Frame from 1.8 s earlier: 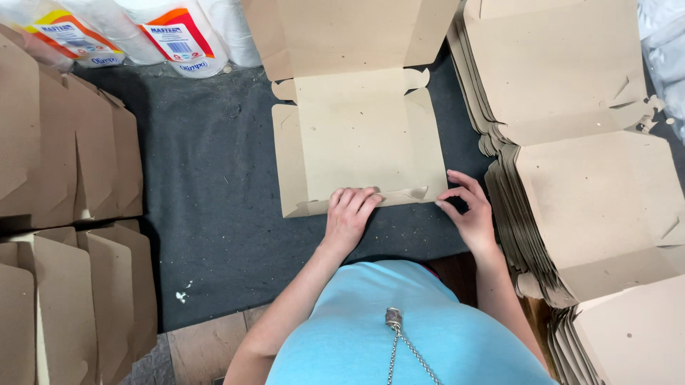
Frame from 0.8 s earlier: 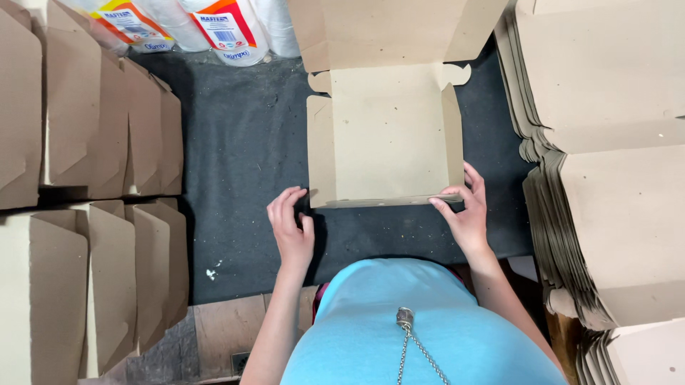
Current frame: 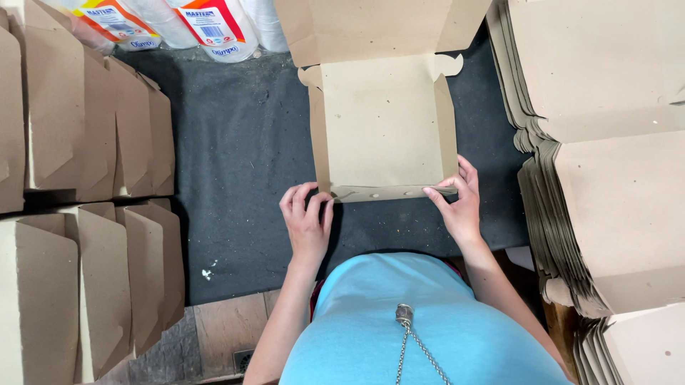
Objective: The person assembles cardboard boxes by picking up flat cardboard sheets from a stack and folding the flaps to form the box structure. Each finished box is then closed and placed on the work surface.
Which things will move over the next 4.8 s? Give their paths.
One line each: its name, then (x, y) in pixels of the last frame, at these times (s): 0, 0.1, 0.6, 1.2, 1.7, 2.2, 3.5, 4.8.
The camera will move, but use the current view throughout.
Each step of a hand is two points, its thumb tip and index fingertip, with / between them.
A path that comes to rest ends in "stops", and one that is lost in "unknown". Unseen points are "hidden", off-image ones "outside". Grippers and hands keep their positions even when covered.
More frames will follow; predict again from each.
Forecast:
brown cardboard clamshell box: (378, 79) (380, 77) (382, 77) (387, 94) (430, 111) (416, 102) (356, 121) (307, 125)
left hand: (330, 198)/(327, 199) (335, 196)/(333, 197) (371, 206)/(369, 189) (371, 227)/(376, 217) (341, 182)/(347, 175) (345, 177)/(344, 173) (282, 191)/(283, 189) (352, 194)/(361, 190)
right hand: (426, 191)/(440, 190) (426, 191)/(440, 191) (411, 203)/(422, 195) (446, 118)/(451, 122) (445, 200)/(457, 170) (426, 163)/(424, 167) (462, 161)/(460, 148) (442, 174)/(450, 172)

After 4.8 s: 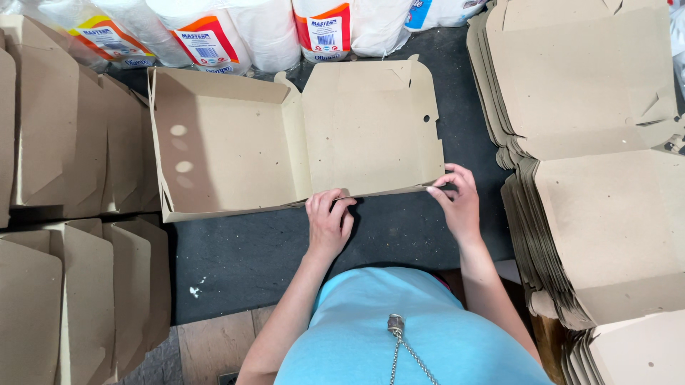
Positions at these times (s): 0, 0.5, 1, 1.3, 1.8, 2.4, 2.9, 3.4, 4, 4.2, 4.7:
brown cardboard clamshell box: (300, 141) (302, 145) (359, 159) (370, 155) (320, 78) (272, 146) (285, 151) (301, 140) stops
left hand: (343, 208)/(352, 204) (345, 213)/(357, 209) (327, 105)/(333, 93) (364, 72)/(371, 44) (169, 45)/outside (278, 234)/(258, 215) (299, 228)/(303, 211) (309, 227)/(310, 203) (323, 226)/(314, 200) (323, 226)/(312, 198) (325, 226)/(318, 198)
right hand: (431, 188)/(438, 187) (438, 176)/(455, 160) (504, 171)/(534, 133) (518, 181)/(544, 134) (501, 174)/(510, 162) (366, 196)/(366, 178) (372, 187)/(373, 186) (381, 190)/(380, 188) (374, 196)/(378, 195) (360, 198)/(365, 197) (353, 194)/(361, 197)

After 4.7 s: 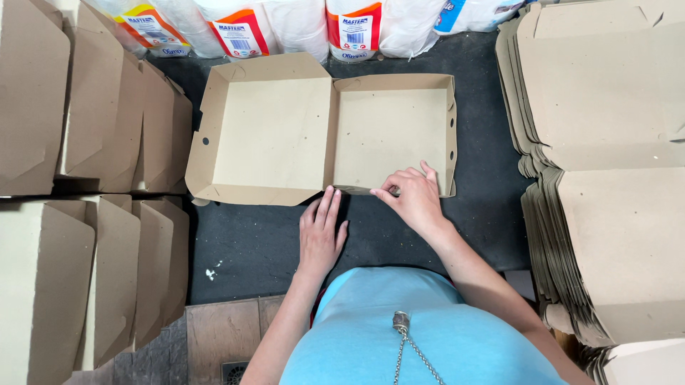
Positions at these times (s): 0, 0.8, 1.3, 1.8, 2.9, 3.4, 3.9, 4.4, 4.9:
brown cardboard clamshell box: (331, 135) (346, 134) (391, 135) (393, 136) (389, 138) (389, 139) (370, 139) (379, 122) (360, 145)
left hand: (344, 221)/(339, 192) (351, 224)/(357, 196) (329, 212)/(328, 210) (266, 227)/(270, 218) (295, 212)/(292, 214) (297, 211)/(278, 204) (262, 191)/(222, 191) (320, 148)/(300, 60) (305, 222)/(293, 187)
right hand: (374, 192)/(382, 195) (389, 186)/(400, 189) (387, 226)/(387, 216) (365, 199)/(351, 194) (364, 205)/(351, 205) (363, 205)/(352, 204) (370, 228)/(354, 223) (477, 164)/(487, 143) (456, 184)/(441, 171)

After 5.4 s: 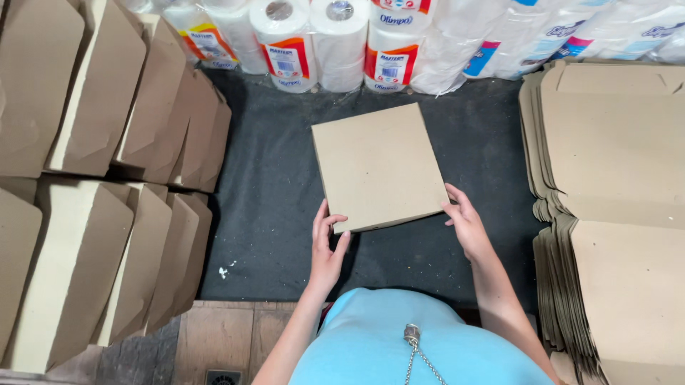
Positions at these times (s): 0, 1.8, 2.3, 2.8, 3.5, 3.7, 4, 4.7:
brown cardboard clamshell box: (632, 222) (632, 222) (632, 222) (651, 224) outside (649, 221) (528, 250) (538, 238)
right hand: (444, 203)/(447, 187) (464, 239)/(457, 223) (559, 190)/(565, 173) (552, 170)/(570, 165) (679, 183)/(664, 192) (577, 225)/(568, 226) (546, 271)/(543, 247) unknown

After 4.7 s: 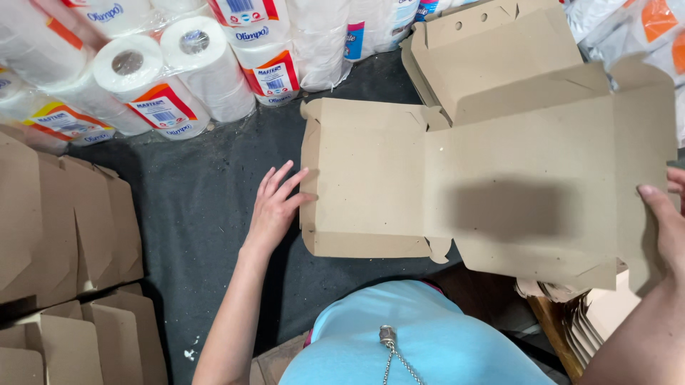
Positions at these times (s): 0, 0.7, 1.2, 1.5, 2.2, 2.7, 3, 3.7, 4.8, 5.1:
brown cardboard clamshell box: (455, 184) (315, 139) (308, 122) (310, 124) (310, 124) (303, 125) (303, 127) (304, 125) (316, 125) (324, 128)
left hand: (297, 197)/(311, 198) (364, 241)/(375, 234) (346, 243)/(351, 232) (353, 231)/(353, 223) (355, 234)/(355, 225) (354, 237)/(356, 227) (291, 260)/(305, 244) (302, 241)/(306, 238) (301, 234)/(301, 221) (359, 252)/(350, 231)

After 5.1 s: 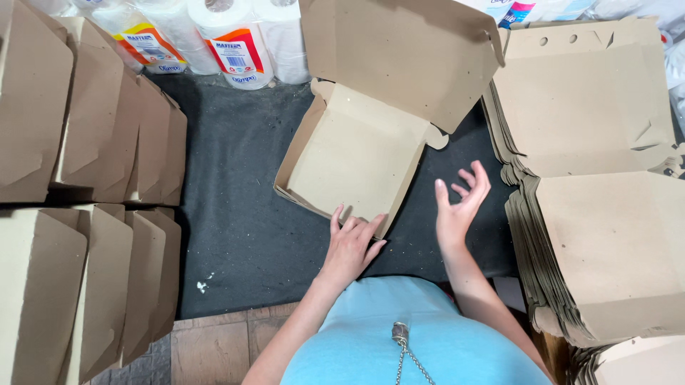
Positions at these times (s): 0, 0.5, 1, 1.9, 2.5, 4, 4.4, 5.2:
brown cardboard clamshell box: (385, 112) (408, 121) (428, 147) (414, 139) (390, 142) (335, 146) stops
left hand: (385, 242)/(382, 219) (342, 237)/(357, 221) (346, 206)/(354, 203) (353, 211)/(355, 198) (327, 205)/(326, 207) (361, 208)/(365, 196) stops
right hand: (434, 182)/(473, 163) (472, 155)/(468, 170) (426, 220)/(442, 197) (396, 187)/(411, 181) (413, 202)/(417, 183) (463, 193)/(465, 193) (450, 189)/(455, 190) (434, 188)/(437, 190)

